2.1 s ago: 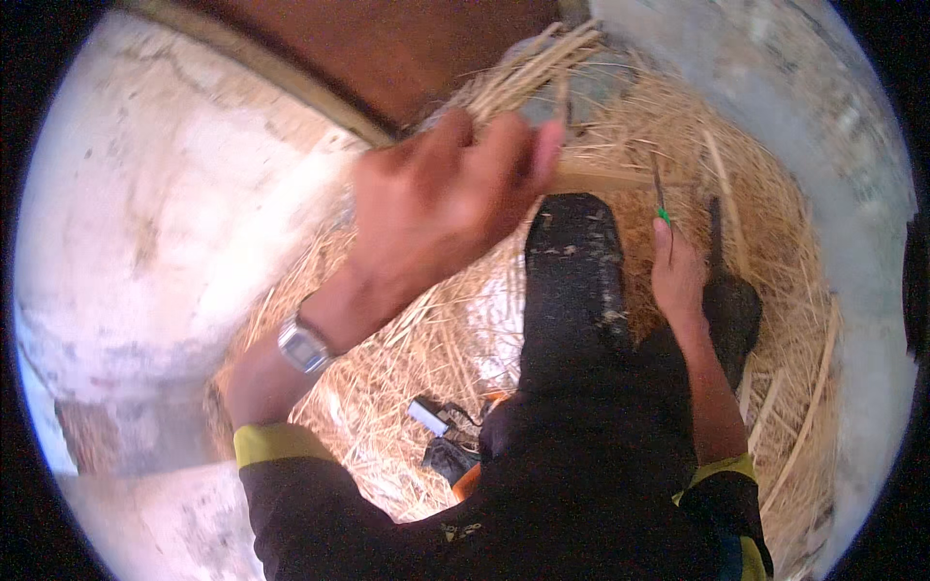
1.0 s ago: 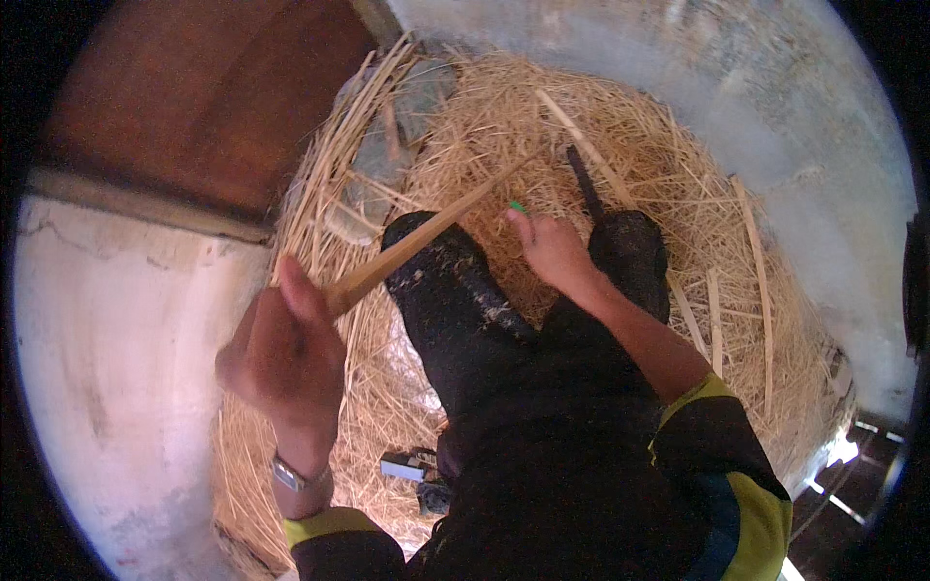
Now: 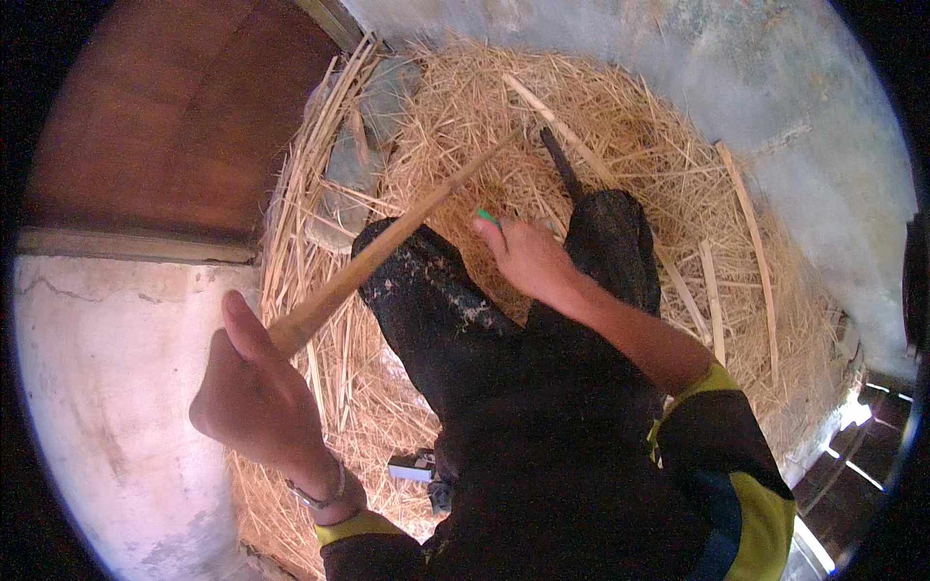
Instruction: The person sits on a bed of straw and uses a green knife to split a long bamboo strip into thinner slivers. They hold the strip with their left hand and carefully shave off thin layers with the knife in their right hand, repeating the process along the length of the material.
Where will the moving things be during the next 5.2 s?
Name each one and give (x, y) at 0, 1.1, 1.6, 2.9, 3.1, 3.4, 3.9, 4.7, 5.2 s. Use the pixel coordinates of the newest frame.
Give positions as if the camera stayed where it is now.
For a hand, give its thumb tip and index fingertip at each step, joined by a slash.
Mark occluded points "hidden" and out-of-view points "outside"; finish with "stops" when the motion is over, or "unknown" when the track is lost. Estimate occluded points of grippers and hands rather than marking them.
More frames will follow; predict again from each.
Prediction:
long bamboo strip: (392, 237) (400, 237) (416, 218) (379, 224) (382, 230) (395, 242) (441, 273) (405, 238) (416, 203)
green-handled knife: (481, 214) (457, 206) (388, 336) (450, 190) (434, 209) (499, 190) (438, 272) (409, 280) (503, 185)
left hand: (233, 289)/(257, 329) (225, 287)/(255, 345) (222, 311)/(236, 321) (217, 256)/(239, 317) (227, 261)/(243, 318) (255, 303)/(258, 356) (336, 377)/(322, 409) (247, 297)/(264, 364) (211, 247)/(238, 318)
right hand: (477, 228)/(495, 238) (463, 215)/(481, 228) (452, 350)/(485, 317) (459, 205)/(473, 206) (439, 225)/(460, 218) (494, 216)/(506, 209) (458, 294)/(478, 275) (432, 297)/(452, 276) (487, 212)/(499, 205)

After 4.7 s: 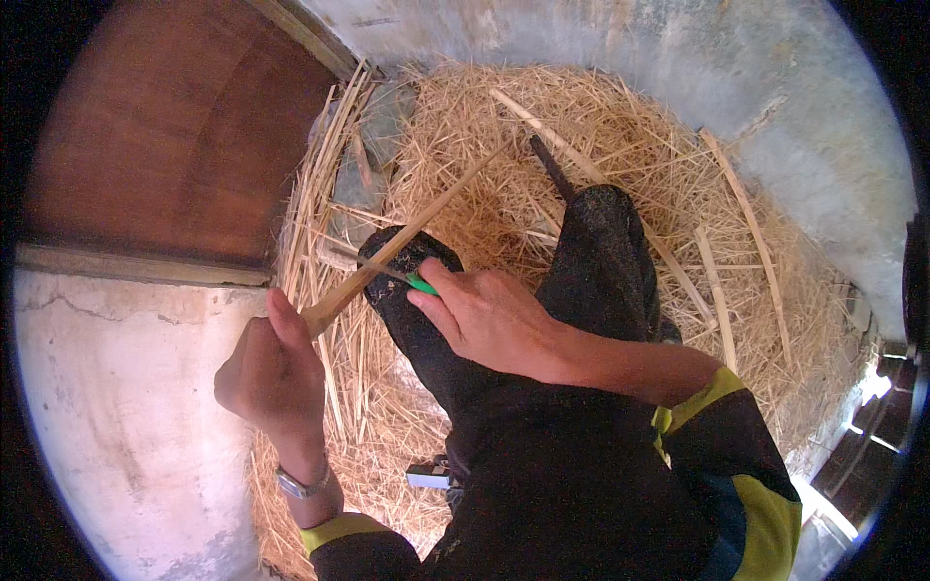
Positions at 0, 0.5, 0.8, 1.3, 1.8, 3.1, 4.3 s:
long bamboo strip: (400, 240) (407, 212) (403, 209) (400, 202) (396, 206) (428, 209) (402, 210)
green-handled knife: (410, 280) (489, 199) (484, 194) (458, 206) (440, 210) (470, 205) (451, 209)
left hand: (278, 287)/(290, 343) (253, 245)/(269, 306) (244, 243)/(263, 296) (226, 241)/(250, 278) (212, 254)/(236, 261) (303, 296)/(282, 307) (276, 274)/(264, 302)
right hand: (429, 293)/(447, 276) (477, 223)/(488, 217) (474, 208)/(485, 205) (460, 221)/(471, 219) (451, 213)/(460, 216) (472, 213)/(481, 212) (467, 214)/(476, 212)

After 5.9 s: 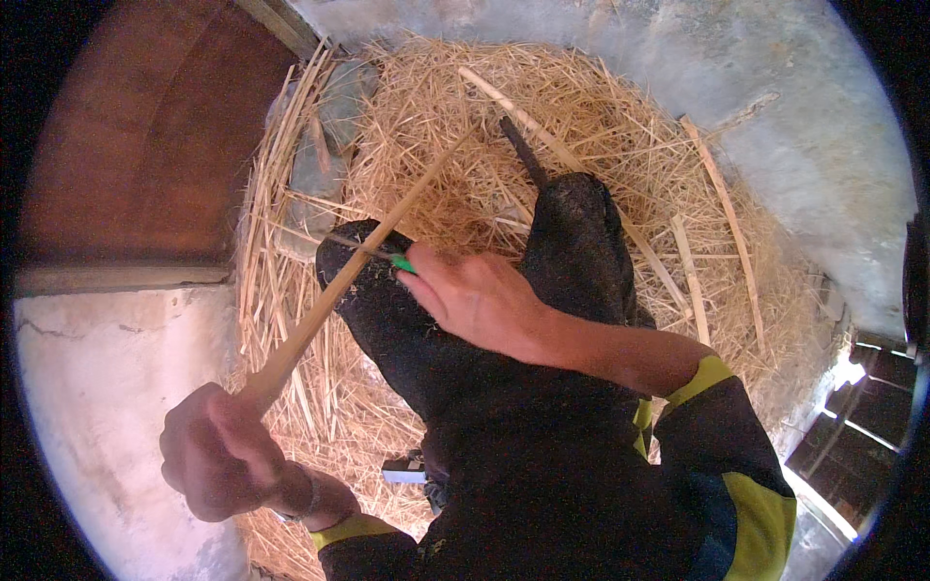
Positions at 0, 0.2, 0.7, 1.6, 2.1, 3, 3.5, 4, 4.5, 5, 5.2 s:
long bamboo strip: (363, 254) (358, 253) (359, 224) (385, 248) (364, 227) (346, 212) (374, 228) (346, 229) (342, 211) (350, 178) (329, 186)
green-handled knife: (392, 259) (406, 229) (478, 191) (407, 250) (475, 179) (430, 171) (436, 176) (441, 170) (421, 167) (498, 148) (451, 147)
left hand: (203, 384)/(220, 389) (200, 388)/(218, 389) (167, 340)/(187, 351) (316, 415)/(281, 423) (216, 356)/(211, 376) (174, 330)/(182, 328) (264, 376)/(247, 392) (201, 332)/(200, 354) (172, 300)/(185, 313) (143, 261)/(167, 291) (135, 263)/(164, 290)
right hand: (412, 283)/(423, 264) (435, 249)/(446, 233) (474, 206)/(478, 199) (430, 260)/(448, 244) (476, 205)/(490, 194) (447, 192)/(452, 182) (448, 192)/(461, 181) (442, 187)/(454, 182) (436, 179)/(446, 172) (481, 169)/(486, 156) (457, 164)/(466, 154)

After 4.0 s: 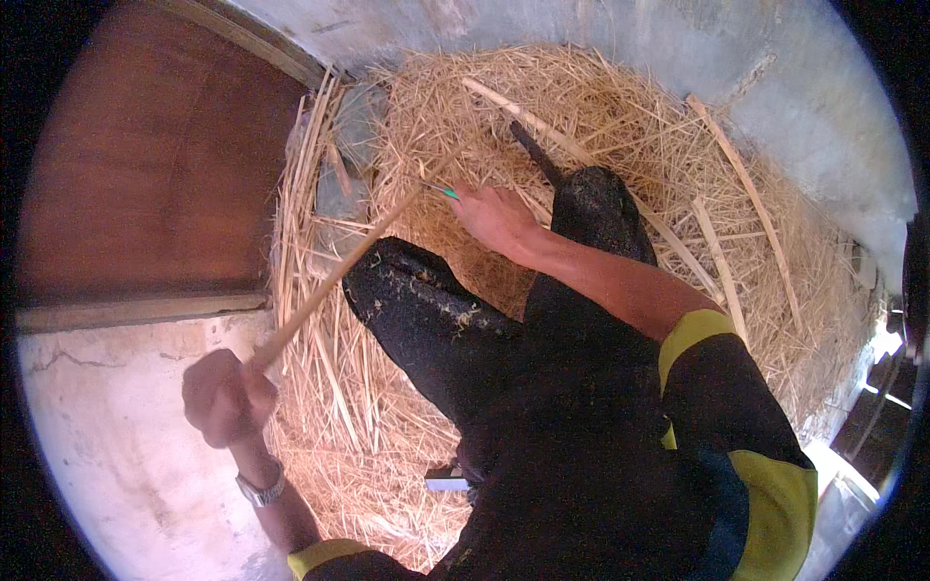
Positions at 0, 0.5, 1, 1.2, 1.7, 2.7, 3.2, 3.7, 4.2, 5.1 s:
long bamboo strip: (352, 257) (344, 241) (351, 210) (332, 220) (357, 227) (398, 257) (414, 261) (414, 270) (417, 273) (390, 258)
green-handled knife: (445, 190) (424, 190) (498, 162) (450, 167) (418, 198) (428, 250) (464, 205) (426, 271) (480, 213) (472, 193)
left hand: (227, 360)/(228, 379) (198, 331)/(212, 343) (170, 300)/(195, 326) (163, 302)/(192, 326) (169, 311)/(213, 341) (278, 402)/(277, 395) (326, 423)/(308, 439) (364, 425)/(344, 439) (373, 426)/(360, 441) (293, 399)/(296, 415)
right hand: (447, 207)/(459, 200) (440, 200)/(450, 192) (484, 184)/(489, 170) (458, 183)/(466, 172) (443, 213)/(448, 204) (466, 244)/(471, 231) (466, 235)/(476, 222) (457, 276)/(460, 256) (492, 240)/(501, 228) (476, 212)/(484, 203)

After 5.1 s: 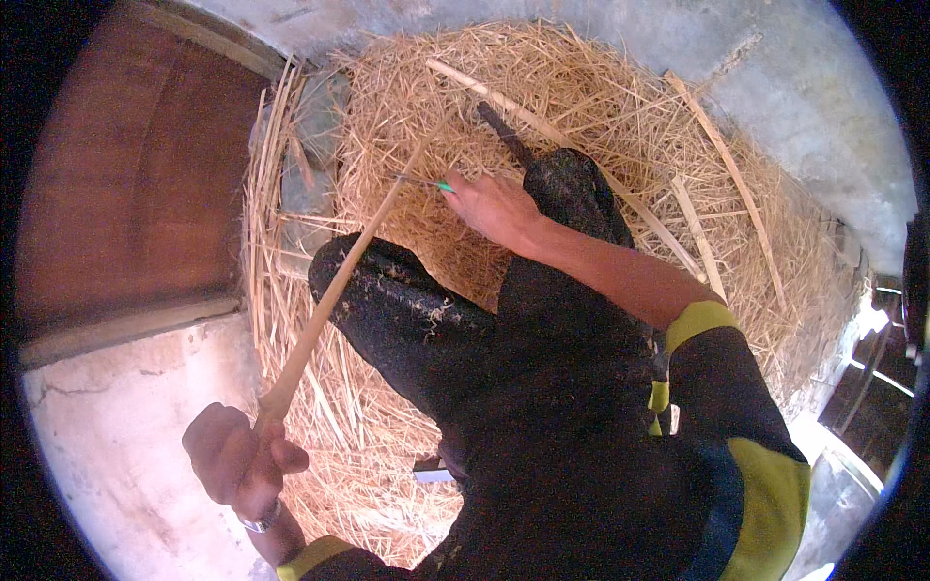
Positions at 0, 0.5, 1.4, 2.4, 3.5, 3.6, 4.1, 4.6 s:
long bamboo strip: (346, 270) (331, 274) (301, 258) (301, 239) (297, 239) (293, 244) (302, 237) (294, 237)
green-handled knife: (437, 184) (411, 205) (384, 176) (467, 143) (424, 153) (395, 156) (377, 199) (392, 178)
left hand: (262, 427)/(266, 444) (241, 422)/(237, 444) (184, 380)/(191, 388) (154, 355)/(182, 365) (135, 344)/(179, 364) (135, 348)/(179, 369) (148, 333)/(174, 361) (139, 324)/(166, 351)
right hand: (441, 205)/(450, 194) (435, 212)/(444, 198) (410, 174)/(414, 163) (454, 162)/(451, 146) (424, 164)/(432, 160) (396, 172)/(405, 165) (385, 210)/(398, 195) (396, 192)/(408, 182)

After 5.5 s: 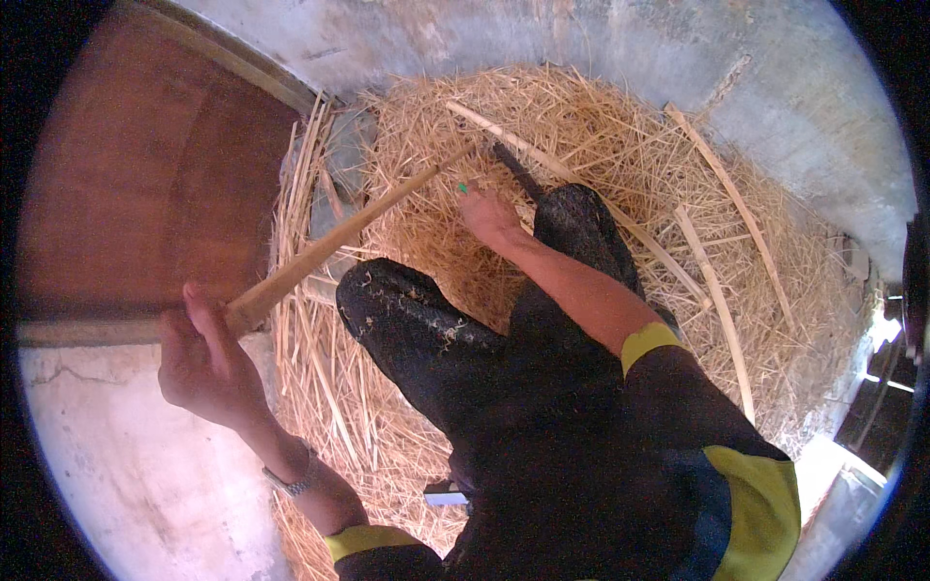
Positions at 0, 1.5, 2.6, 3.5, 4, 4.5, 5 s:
long bamboo strip: (346, 229) (315, 237) (321, 247) (321, 257) (344, 245) (336, 289) (337, 278)
green-handled knife: (461, 187) (389, 226) (401, 207) (404, 224) (447, 201) (409, 234) (441, 202)
left hand: (183, 295)/(206, 323) (160, 276)/(183, 306) (178, 284)/(194, 302) (190, 305)/(207, 337) (207, 323)/(205, 336) (251, 380)/(243, 399) (225, 378)/(228, 403)
right hand: (452, 210)/(453, 203) (393, 244)/(403, 231) (410, 224)/(419, 220) (411, 239)/(422, 227) (443, 222)/(447, 214) (427, 241)/(431, 231) (427, 222)/(432, 213)

